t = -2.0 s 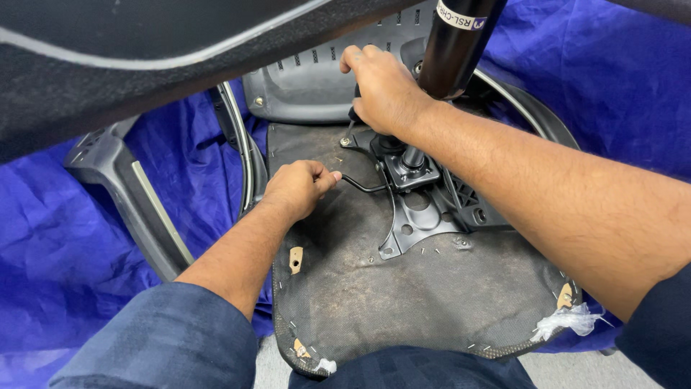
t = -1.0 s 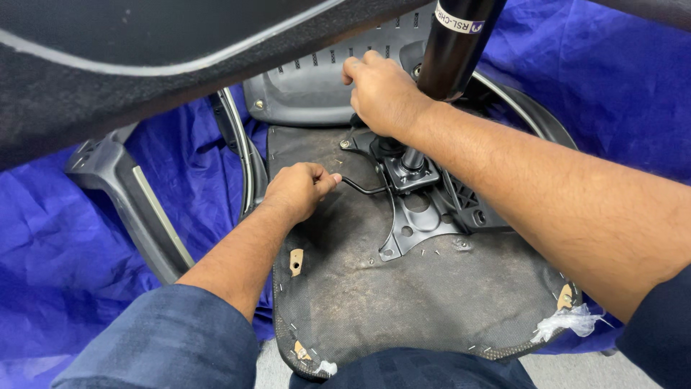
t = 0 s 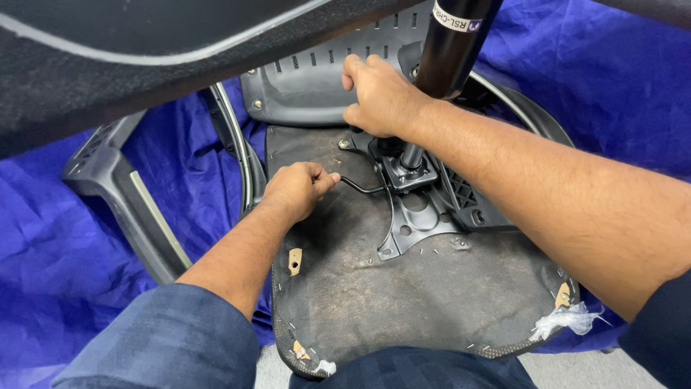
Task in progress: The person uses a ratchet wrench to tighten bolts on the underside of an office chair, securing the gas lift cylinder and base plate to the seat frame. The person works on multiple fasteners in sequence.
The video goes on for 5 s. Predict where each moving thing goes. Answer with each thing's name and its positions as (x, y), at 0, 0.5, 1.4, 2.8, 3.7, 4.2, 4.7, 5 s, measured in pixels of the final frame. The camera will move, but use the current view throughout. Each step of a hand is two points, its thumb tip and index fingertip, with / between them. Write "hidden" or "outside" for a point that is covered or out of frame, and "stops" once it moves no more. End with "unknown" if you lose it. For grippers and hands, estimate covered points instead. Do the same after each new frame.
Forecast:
black-handled screwdriver: (354, 123) (358, 108) (352, 108) (350, 107) stops
right hand: (355, 111)/(352, 84) (360, 117)/(348, 89) (358, 103)/(350, 74) (344, 92)/(350, 53) (346, 71)/(342, 50) (344, 71)/(338, 54) (339, 72)/(337, 54) (346, 70)/(339, 51)

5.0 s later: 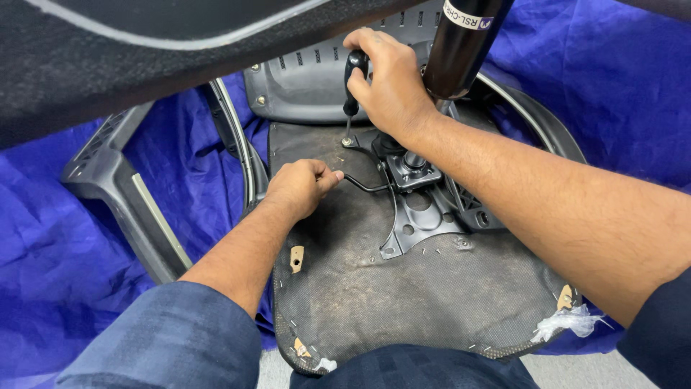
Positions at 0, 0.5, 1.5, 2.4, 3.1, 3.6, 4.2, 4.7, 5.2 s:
black-handled screwdriver: (352, 102) (352, 104) (358, 111) (357, 115) stops
right hand: (353, 68)/(347, 48) (348, 69)/(347, 59) (353, 76)/(348, 63) (355, 87)/(343, 78) (354, 93)/(344, 85) (352, 93)/(343, 85) (359, 93)/(345, 87) (360, 92)/(346, 82) (356, 97)/(347, 84)

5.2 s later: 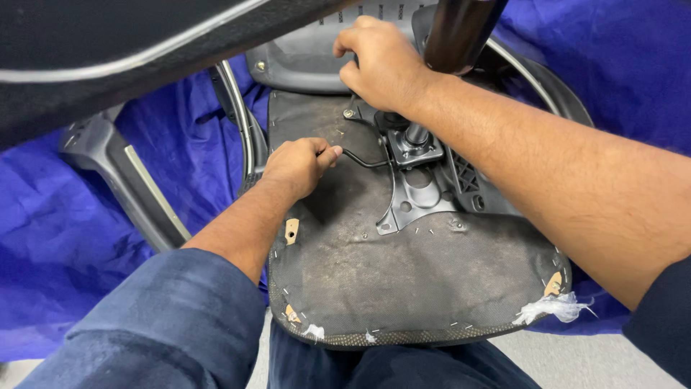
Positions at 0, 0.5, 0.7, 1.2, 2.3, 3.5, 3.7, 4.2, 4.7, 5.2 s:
black-handled screwdriver: (354, 94) (360, 102) (352, 119) (342, 173) (336, 143) (306, 122) (290, 119) (331, 143) (361, 123) (361, 101)
left hand: (339, 151)/(327, 166) (339, 153)/(326, 164) (338, 154)/(326, 164) (340, 156)/(327, 171) (327, 171)/(331, 167) (336, 185)/(333, 184) (343, 190)/(335, 183) (344, 167)/(340, 182) (342, 165)/(339, 174) (339, 163)/(335, 176)
right hand: (351, 69)/(342, 55) (359, 110)/(375, 95) (369, 123)/(377, 111) (370, 216)/(364, 188) (352, 210)/(366, 160) (308, 183)/(332, 138) (296, 180)/(321, 139) (342, 178)/(361, 151) (371, 128)/(386, 104) (362, 111)/(370, 82)

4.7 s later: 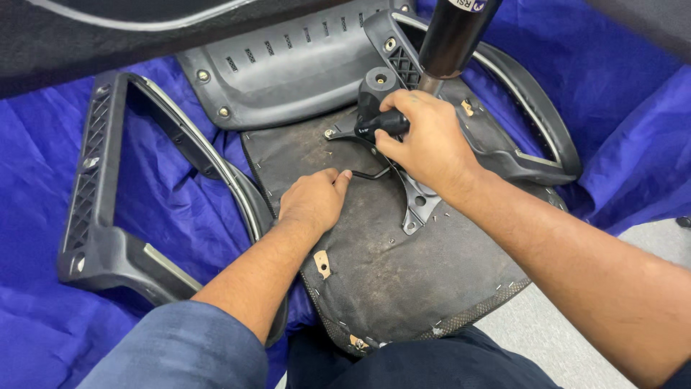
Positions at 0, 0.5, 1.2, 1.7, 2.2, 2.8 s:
black-handled screwdriver: (369, 130) (364, 109) (362, 100) (355, 95) (351, 88) (349, 87)
right hand: (380, 133)/(389, 107) (367, 119)/(369, 89) (367, 104)/(364, 76) (359, 96)/(359, 66) (355, 89)/(355, 58) (352, 90)/(352, 60)

